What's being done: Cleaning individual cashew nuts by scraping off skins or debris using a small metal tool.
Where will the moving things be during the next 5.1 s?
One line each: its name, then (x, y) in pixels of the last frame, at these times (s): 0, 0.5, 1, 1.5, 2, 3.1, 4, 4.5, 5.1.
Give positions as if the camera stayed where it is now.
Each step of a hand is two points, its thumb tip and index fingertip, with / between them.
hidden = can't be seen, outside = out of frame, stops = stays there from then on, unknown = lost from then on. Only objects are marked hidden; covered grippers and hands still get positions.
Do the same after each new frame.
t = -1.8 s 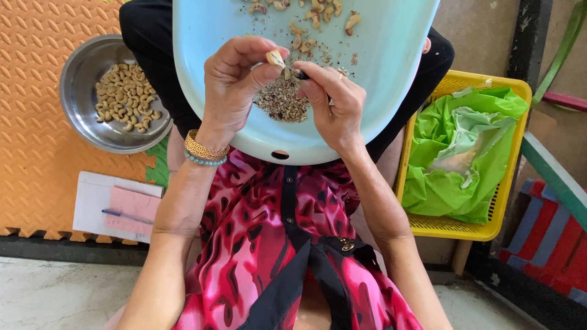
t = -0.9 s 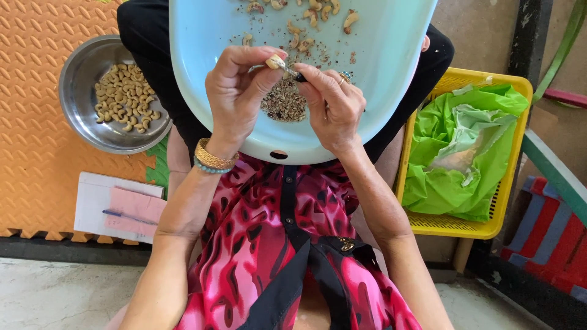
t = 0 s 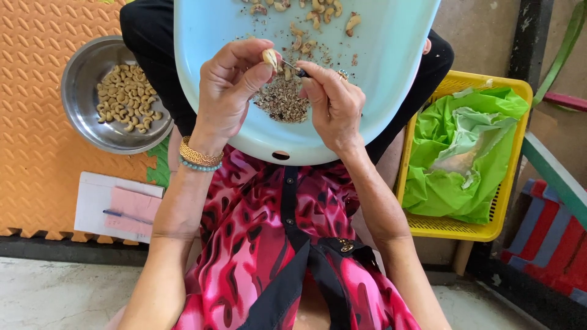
small black-handled scraping knife: (301, 72) (295, 73) (294, 75) (292, 73) (300, 75) (301, 70) (333, 57) (331, 57) (321, 58)
pale cashew nut: (271, 59) (274, 63) (272, 65) (270, 64) (277, 58) (277, 71) (111, 61) hidden hidden
pale cashew nut: hidden hidden hidden hidden hidden hidden (282, 66) (289, 51) (297, 31)
left hand: (270, 70)/(270, 48) (278, 74)/(270, 57) (275, 78)/(267, 61) (275, 74)/(266, 58) (282, 71)/(272, 56) (277, 80)/(275, 61) (108, 62)/(96, 49) (279, 88)/(293, 71) (300, 44)/(301, 30)
right hand: (310, 79)/(301, 66) (305, 79)/(294, 69) (303, 81)/(292, 71) (301, 80)/(291, 71) (301, 81)/(300, 67) (305, 75)/(305, 62) (337, 67)/(335, 51) (334, 68)/(332, 51) (320, 66)/(321, 50)

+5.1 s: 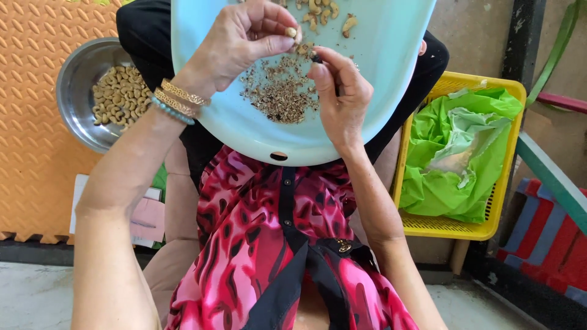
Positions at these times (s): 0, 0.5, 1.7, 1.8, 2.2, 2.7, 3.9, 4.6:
small black-handled scraping knife: (316, 60) (324, 58) (295, 82) (294, 83) (295, 83) (296, 84) (294, 84) (290, 84)
pale cashew nut: (293, 33) (306, 45) (269, 60) (271, 63) (272, 65) (273, 69) (274, 70) (269, 72)
left hand: (296, 45)/(297, 32) (299, 55)/(306, 41) (272, 78)/(279, 43) (274, 80)/(281, 45) (277, 81)/(282, 51) (278, 84)/(281, 55) (279, 84)/(282, 58) (275, 87)/(278, 61)
right hand: (316, 68)/(317, 52) (312, 63)/(319, 47) (296, 85)/(290, 75) (295, 86)/(291, 76) (294, 86)/(293, 75) (295, 89)/(293, 76) (295, 87)/(297, 75) (291, 86)/(293, 78)

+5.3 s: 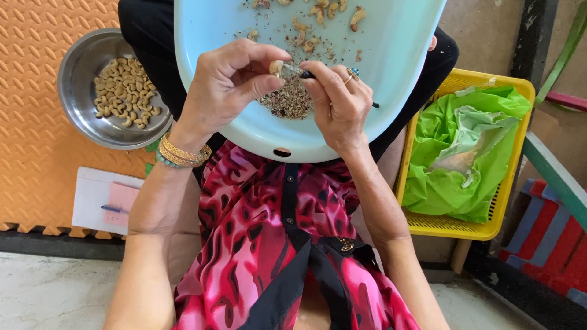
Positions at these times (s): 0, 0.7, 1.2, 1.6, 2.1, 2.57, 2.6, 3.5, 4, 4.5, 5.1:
small black-handled scraping knife: (305, 74) (312, 74) (313, 78) (296, 81) (293, 80) (291, 79) (291, 79) (290, 76) (287, 75) stops
pale cashew nut: (276, 69) (290, 69) (288, 81) (272, 70) (268, 66) (269, 66) (269, 67) (267, 68) (264, 69) stops
left hand: (282, 83)/(286, 59) (281, 72)/(288, 57) (288, 94)/(294, 66) (276, 87)/(275, 56) (274, 81)/(269, 55) (276, 81)/(269, 56) (275, 81)/(268, 56) (274, 80)/(261, 62) (272, 81)/(257, 64) (272, 79)/(256, 64) (264, 82)/(260, 57)
right hand: (306, 79)/(306, 65) (300, 76)/(305, 68) (297, 78)/(303, 71) (299, 84)/(292, 71) (294, 83)/(292, 70) (294, 83)/(292, 71) (293, 82)/(292, 71) (292, 80)/(292, 70) (288, 77)/(292, 67) (288, 76)/(291, 67) (285, 82)/(285, 69)

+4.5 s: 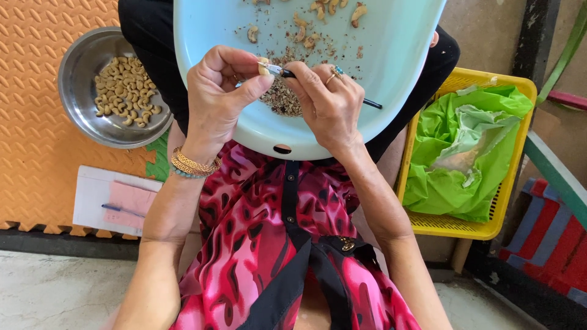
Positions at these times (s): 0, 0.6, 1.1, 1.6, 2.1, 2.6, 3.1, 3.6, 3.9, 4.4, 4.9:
left hand: (272, 78)/(257, 63) (264, 81)/(261, 56) (266, 82)/(261, 60) (265, 79)/(263, 57) (263, 78)/(263, 48) (265, 83)/(265, 56) (266, 82)/(262, 56) (266, 83)/(265, 57) stops
right hand: (288, 75)/(292, 66) (285, 82)/(285, 68) (287, 79)/(287, 69) (293, 78)/(289, 68) (288, 79)/(288, 69) (292, 78)/(291, 67) (290, 81)/(289, 69) (288, 82)/(287, 73) (288, 82)/(289, 72) (300, 78)/(293, 67) (292, 80)/(292, 70)

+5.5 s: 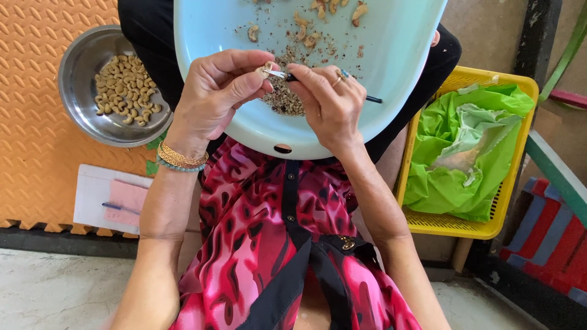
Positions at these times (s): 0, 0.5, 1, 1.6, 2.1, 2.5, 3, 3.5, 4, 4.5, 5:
small black-handled scraping knife: (290, 77) (294, 72) (293, 72) (292, 73) (291, 70) (296, 66) (293, 76) stops
left hand: (262, 76)/(269, 58) (262, 74)/(273, 57) (262, 75)/(272, 59) (263, 74)/(276, 60) (267, 69)/(278, 53) (273, 73)/(277, 44) (276, 81)/(273, 50) stops
right hand: (292, 79)/(293, 68) (300, 78)/(295, 68) (301, 78)/(294, 70) (298, 77)/(293, 70) (298, 75)/(293, 68) (307, 71)/(297, 67) (294, 78)/(293, 68) stops

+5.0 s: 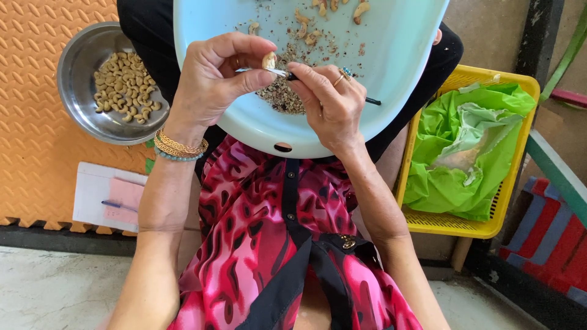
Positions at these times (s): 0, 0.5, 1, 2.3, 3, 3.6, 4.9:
small black-handled scraping knife: (291, 76) (291, 74) (294, 74) (310, 66) (301, 68) (299, 71) (302, 73)
left hand: (274, 79)/(272, 50) (274, 78)/(273, 51) (277, 80)/(278, 51) (281, 75)/(282, 48) (280, 79)/(284, 53) (278, 74)/(278, 46) (279, 77)/(280, 45)
right hand: (294, 78)/(294, 66) (294, 77)/(294, 65) (298, 76)/(299, 66) (309, 70)/(312, 59) (303, 72)/(304, 65) stops

